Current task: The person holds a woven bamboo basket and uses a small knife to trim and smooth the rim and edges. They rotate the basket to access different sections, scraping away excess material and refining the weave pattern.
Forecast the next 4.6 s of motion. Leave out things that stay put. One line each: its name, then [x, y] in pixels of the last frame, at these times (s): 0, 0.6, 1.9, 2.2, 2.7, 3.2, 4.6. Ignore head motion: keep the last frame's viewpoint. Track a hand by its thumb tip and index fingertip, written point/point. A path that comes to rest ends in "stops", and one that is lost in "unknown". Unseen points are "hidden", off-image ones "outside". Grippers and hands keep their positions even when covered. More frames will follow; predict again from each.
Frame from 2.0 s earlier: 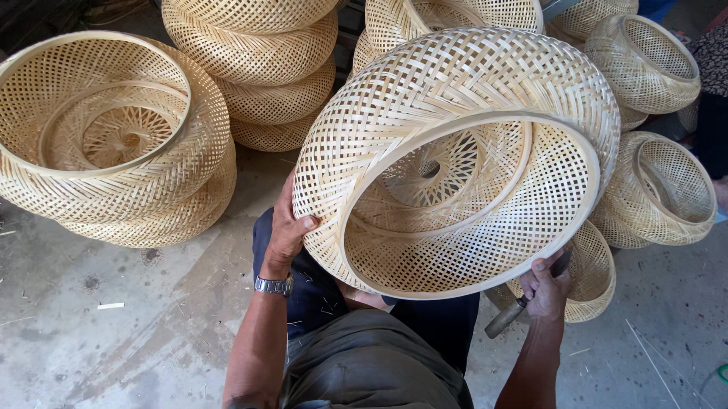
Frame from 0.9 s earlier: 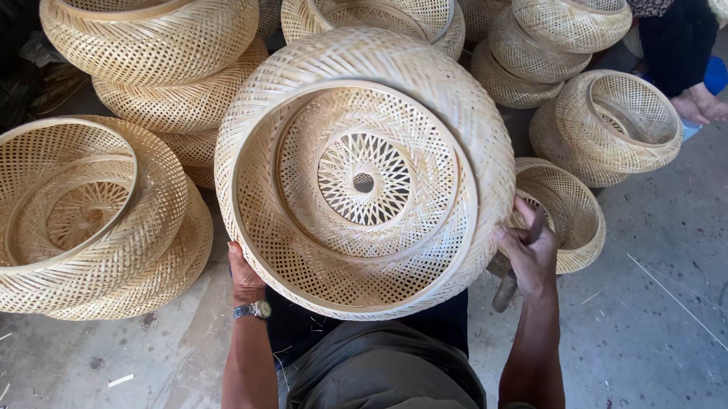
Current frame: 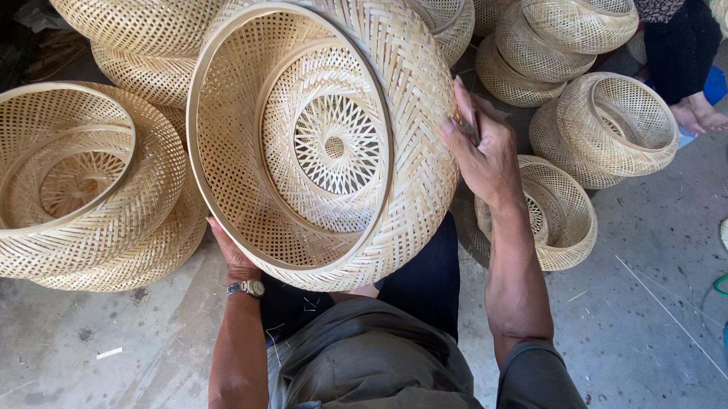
large woven bamboo basket: [325, 136] [329, 141] [355, 128] [361, 124] [381, 136] [400, 167] [387, 181]
small wooden-handled knife: [480, 153] [477, 156] [489, 181] [490, 183] [512, 182] [514, 240] [500, 338]
left hand: [205, 220]/[229, 194] [206, 216]/[231, 191] [209, 166]/[231, 143] [213, 174]/[234, 150] [249, 188]/[243, 159] [284, 183]/[288, 163] [286, 186]/[293, 171]
right hand: [445, 122]/[459, 82] [449, 100]/[455, 76] [494, 111]/[484, 125] [504, 116]/[487, 125] [525, 142]/[510, 135] [537, 189]/[518, 188] [480, 303]/[481, 273]

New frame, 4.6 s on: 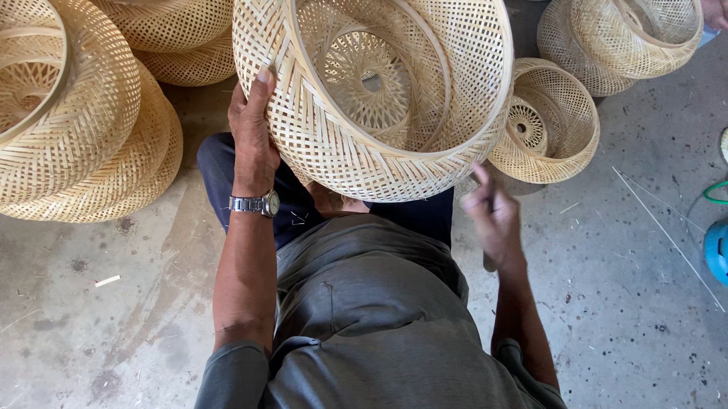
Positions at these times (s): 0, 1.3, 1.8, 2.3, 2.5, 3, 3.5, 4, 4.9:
large woven bamboo basket: [373, 70] [368, 71] [372, 75] [372, 74] [373, 74] [372, 75] [374, 71] [381, 75] [390, 77]
small wooden-handled knife: [490, 227] [447, 220] [445, 210] [445, 210] [444, 209] [433, 211] [490, 213] [530, 215] [481, 186]
left hand: [261, 75]/[268, 65] [285, 95]/[265, 75] [294, 105]/[261, 80] [297, 106]/[263, 83] [297, 107]/[265, 83] [296, 108]/[263, 84] [292, 106]/[266, 82] [298, 112]/[269, 81] [329, 126]/[272, 78]
right hand: [472, 195]/[473, 169] [397, 200]/[403, 149] [379, 191]/[381, 135] [377, 190]/[377, 136] [379, 188]/[369, 140] [380, 187]/[368, 154] [427, 207]/[414, 190] [524, 179]/[544, 165] [382, 166]/[361, 116]

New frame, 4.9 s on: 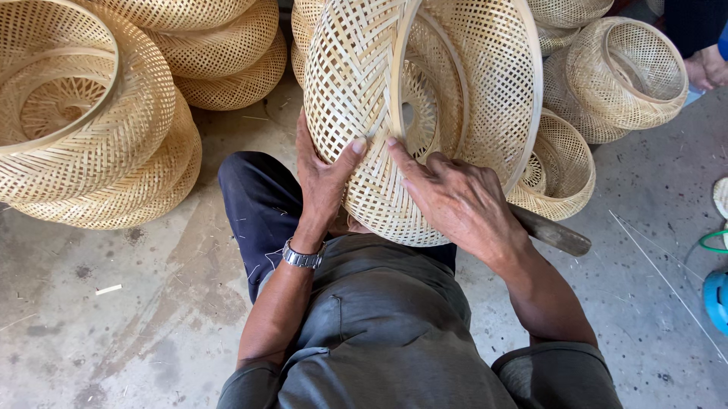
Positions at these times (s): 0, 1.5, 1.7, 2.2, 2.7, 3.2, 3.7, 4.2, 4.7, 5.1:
large woven bamboo basket: [421, 108] [420, 105] [416, 103] [423, 108] [448, 100] [487, 77] [474, 87] [456, 91] [444, 86] [444, 87]
small wooden-handled knife: [500, 208] [482, 219] [476, 236] [551, 243] [515, 235] [503, 232] [497, 238] [512, 244] [544, 236] [653, 158]
left hand: [364, 146]/[313, 102] [370, 144]/[317, 106] [366, 143]/[317, 105] [358, 147]/[316, 107] [356, 172]/[314, 110] [350, 179]/[314, 103] [324, 171]/[311, 114] [315, 166]/[312, 126] stops
right hand: [408, 186]/[394, 139] [409, 179]/[400, 134] [401, 211]/[385, 183] [558, 177]/[557, 188] [552, 181]/[514, 184] [542, 191]/[522, 188] [532, 200]/[522, 194] [544, 200]/[533, 194] [579, 185]/[574, 176] [636, 116]/[660, 86]

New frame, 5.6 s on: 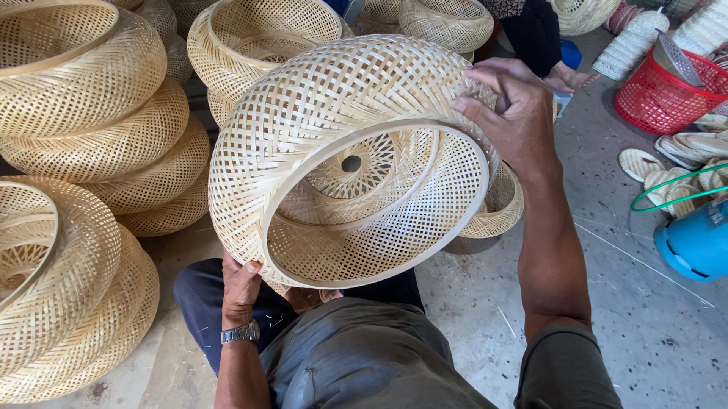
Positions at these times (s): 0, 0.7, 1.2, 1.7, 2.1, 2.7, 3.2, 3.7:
large woven bamboo basket: [355, 161] [359, 165] [359, 166] [355, 165] [362, 163] [358, 145] [353, 149] [342, 153]
small wooden-handled knife: [510, 108] [506, 43] [480, 23] [519, 36] [488, 29] [414, 210] [344, 242] [344, 226]
left hand: [255, 261]/[246, 223] [257, 263]/[245, 221] [257, 264]/[245, 222] [256, 264]/[245, 225] [259, 263]/[248, 223] [264, 248]/[238, 212] [278, 230]/[245, 200] [272, 223]/[238, 198]
right hand: [457, 103]/[470, 73] [459, 22]/[469, 46] [439, 32]/[446, 37] [483, 28]/[487, 40] [443, 38]/[450, 43] [375, 215]/[371, 197] [303, 216]/[292, 195] [305, 196]/[297, 175]

